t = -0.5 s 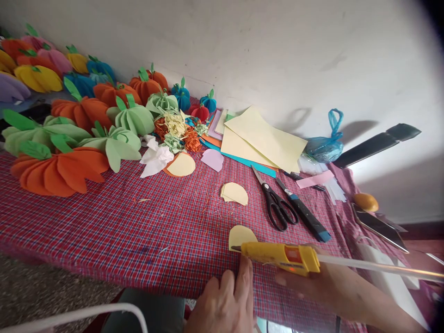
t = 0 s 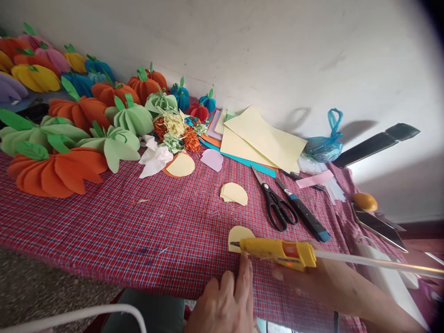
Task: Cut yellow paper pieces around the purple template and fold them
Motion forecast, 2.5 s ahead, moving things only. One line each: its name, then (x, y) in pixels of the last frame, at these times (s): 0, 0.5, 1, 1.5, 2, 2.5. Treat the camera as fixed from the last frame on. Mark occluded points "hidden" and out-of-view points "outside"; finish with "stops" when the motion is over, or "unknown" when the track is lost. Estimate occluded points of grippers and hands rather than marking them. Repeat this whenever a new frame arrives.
yellow hot glue gun: hidden (279, 242) (284, 239) (293, 244) (305, 256) (313, 272)

